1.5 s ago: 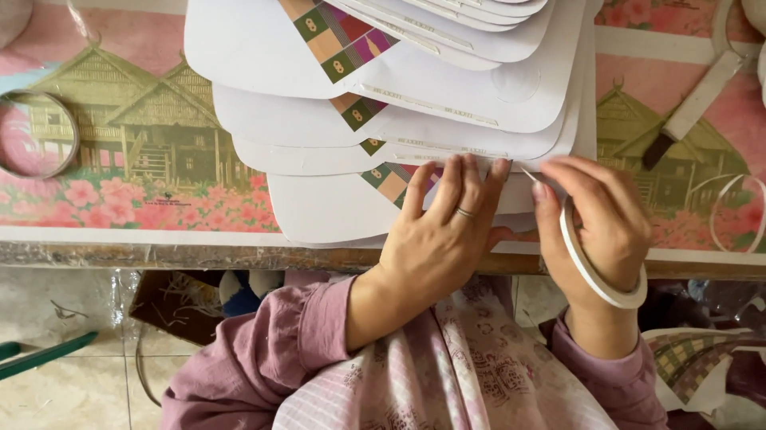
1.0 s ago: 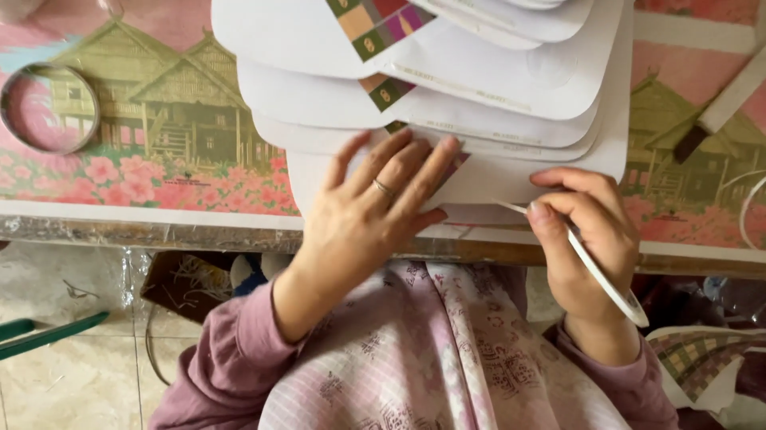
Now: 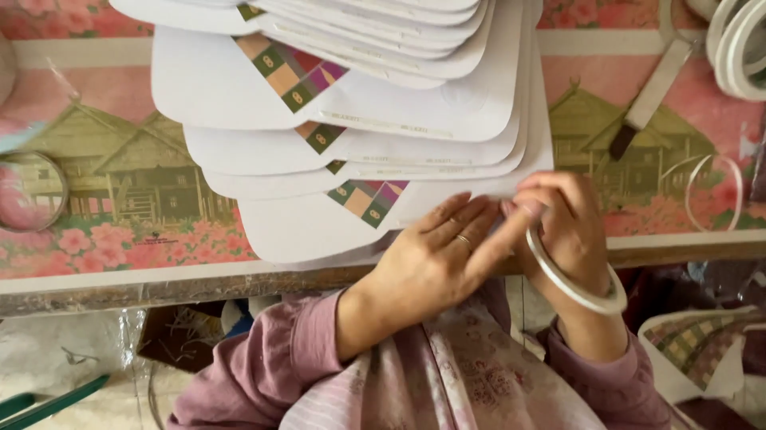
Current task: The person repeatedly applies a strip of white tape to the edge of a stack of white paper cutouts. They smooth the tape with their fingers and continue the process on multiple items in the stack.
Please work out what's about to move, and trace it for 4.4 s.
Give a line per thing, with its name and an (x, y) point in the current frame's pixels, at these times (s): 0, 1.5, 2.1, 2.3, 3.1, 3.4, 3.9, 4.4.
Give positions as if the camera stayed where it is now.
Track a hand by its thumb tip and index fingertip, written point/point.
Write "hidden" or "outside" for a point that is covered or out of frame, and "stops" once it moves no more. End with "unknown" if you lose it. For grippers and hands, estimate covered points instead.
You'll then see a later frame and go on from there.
thin white tape roll: (576, 272) (593, 278) (630, 286) (550, 277) (540, 262) (566, 263) (599, 259) (555, 249)
stack of white paper cutouts: (359, 125) (359, 125) (355, 84) (335, 53) (369, 91) (364, 100) (356, 86) (353, 87)
left hand: (502, 237)/(530, 209) (404, 255)/(448, 235) (442, 228)/(504, 186) (383, 185)/(441, 136) (371, 216)/(385, 177) (367, 227)/(408, 195) (495, 215)/(543, 177) (456, 213)/(448, 154)
right hand: (508, 199)/(524, 199) (538, 210)/(542, 204) (563, 198)/(572, 192) (497, 198)/(498, 180) (473, 202)/(470, 168) (488, 204)/(493, 179) (512, 192)/(521, 180) (498, 178)/(501, 152)

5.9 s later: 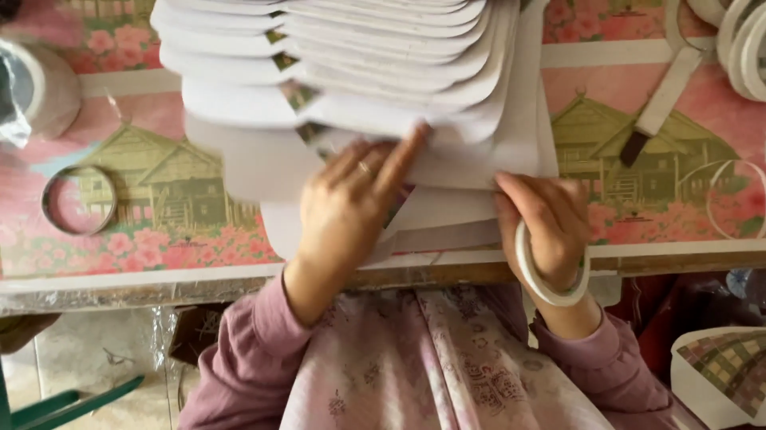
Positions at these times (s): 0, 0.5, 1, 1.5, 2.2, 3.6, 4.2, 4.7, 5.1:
thin white tape roll: (552, 264) (526, 317) (523, 270) (579, 260) (543, 276) (560, 271) (594, 262) (557, 260) (542, 271)
stack of white paper cutouts: (365, 113) (370, 124) (383, 130) (365, 132) (354, 130) (371, 135) (363, 128) (357, 128) (366, 128)
left hand: (392, 166)/(417, 122) (479, 216)/(503, 181) (382, 240)/(412, 210) (474, 229)/(505, 195) (473, 224)/(462, 170) (386, 239)/(421, 212) (512, 220)/(524, 203) (465, 225)/(450, 171) (384, 210)/(403, 175)
right hand: (498, 186)/(502, 177) (462, 249)/(465, 244) (456, 210)/(450, 182) (517, 199)/(509, 182) (489, 205)/(494, 194) (505, 198)/(511, 176) (540, 194)/(547, 187) (508, 201)/(512, 175) (485, 209)/(474, 189)

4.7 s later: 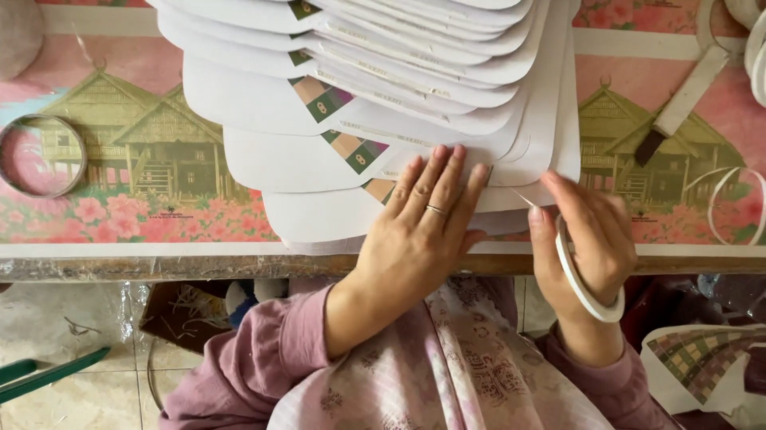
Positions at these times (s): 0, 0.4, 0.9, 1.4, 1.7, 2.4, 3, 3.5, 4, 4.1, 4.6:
thin white tape roll: (589, 270) (574, 281) (600, 274) (617, 288) (574, 269) (556, 271) (600, 268) (582, 267) (585, 294) (596, 289) (605, 297)
stack of white paper cutouts: (389, 113) (406, 115) (403, 122) (410, 120) (385, 115) (402, 122) (391, 128) (393, 115) (393, 125) (402, 123) (390, 128)
left hand: (490, 226)/(484, 169) (414, 206)/(439, 170) (410, 238)/(438, 216) (541, 231)/(579, 220) (419, 160)/(462, 127) (392, 217)/(425, 178) (470, 237)/(508, 207) (416, 143)/(469, 112) (480, 212)/(508, 177) (475, 214)/(494, 183) (429, 223)/(470, 174)
right hand: (541, 205)/(548, 178) (516, 212)/(507, 190) (545, 203)/(555, 187) (586, 202)/(598, 197) (522, 190)/(531, 155) (495, 200)/(488, 179) (537, 197)/(541, 192) (542, 185)/(539, 167) (536, 226)/(545, 208) (550, 220)/(556, 204) (552, 220)/(554, 191)

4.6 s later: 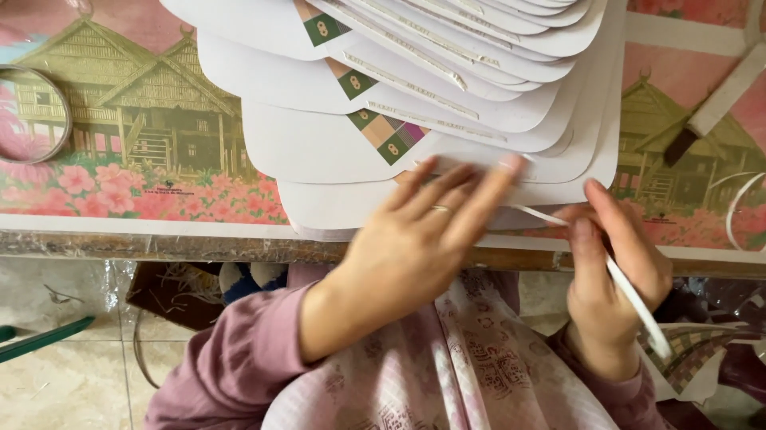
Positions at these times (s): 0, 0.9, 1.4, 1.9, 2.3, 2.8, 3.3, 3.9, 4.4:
thin white tape roll: (637, 305) (621, 279) (620, 279) (599, 290) (618, 280) (659, 294) (615, 284) (578, 284) (631, 282)
stack of white paper cutouts: (419, 107) (424, 115) (416, 98) (426, 112) (435, 116) (432, 118) (412, 107) (443, 112) (425, 121)
left hand: (453, 215)/(510, 166) (500, 232)/(551, 200) (476, 161)/(525, 139) (425, 202)/(485, 163) (425, 226)/(464, 199) (553, 211)/(618, 204) (519, 220)/(517, 173) (434, 255)/(478, 227) (534, 245)/(577, 209)
right hand: (585, 219)/(589, 188) (575, 201)/(574, 199) (570, 203)/(605, 159) (545, 210)/(539, 186) (556, 195)/(574, 171) (617, 198)/(623, 199) (573, 203)/(578, 183) (510, 203)/(499, 178) (567, 202)/(569, 189)

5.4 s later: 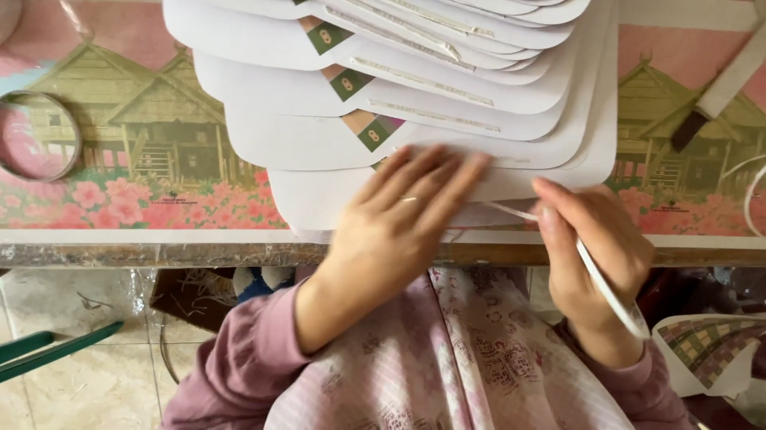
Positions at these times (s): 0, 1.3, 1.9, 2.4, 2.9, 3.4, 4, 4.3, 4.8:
thin white tape roll: (612, 288) (611, 278) (590, 280) (634, 266) (631, 278) (581, 297) (574, 277) (615, 266) (603, 258)
stack of white paper cutouts: (413, 102) (389, 97) (412, 108) (409, 107) (407, 98) (394, 108) (418, 107) (402, 106) (399, 91)
left hand: (422, 199)/(479, 160) (424, 142)/(480, 117) (400, 208)/(427, 167) (395, 228)/(448, 198) (492, 183)/(551, 165) (502, 216)/(519, 171) (419, 221)/(461, 199) (478, 242)/(511, 206) (451, 126)/(526, 84)
right hand: (548, 207)/(541, 186) (554, 195)/(556, 163) (518, 199)/(507, 175) (567, 189)/(569, 182) (621, 197)/(664, 189) (536, 210)/(531, 206) (498, 203)/(500, 172) (556, 183)/(551, 175) (561, 166)/(571, 147)

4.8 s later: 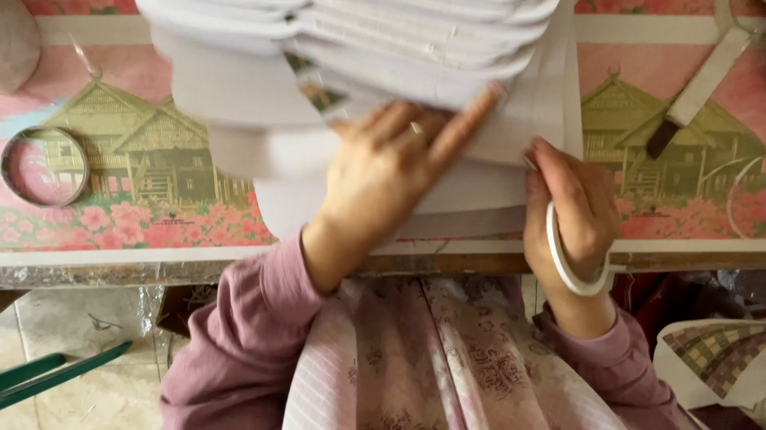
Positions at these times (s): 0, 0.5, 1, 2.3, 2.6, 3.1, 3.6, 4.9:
thin white tape roll: (578, 251) (566, 304) (576, 257) (574, 308) (546, 261) (604, 264) (589, 252) (605, 253)
stack of white paper cutouts: (377, 102) (382, 88) (404, 96) (402, 93) (419, 101) (395, 100) (390, 88) (378, 98)
left hand: (429, 132)/(490, 90) (502, 232)/(518, 163) (408, 227)/(456, 193) (498, 204)/(528, 163) (392, 220)/(422, 194) (456, 237)/(499, 203) (431, 128)/(485, 95) (474, 238)/(503, 203)
right hand: (535, 165)/(541, 146) (506, 231)/(495, 230) (512, 197)/(503, 174) (517, 231)/(503, 223) (489, 186)/(471, 168) (543, 188)/(543, 181) (535, 167)/(538, 145) (540, 175)/(543, 173)

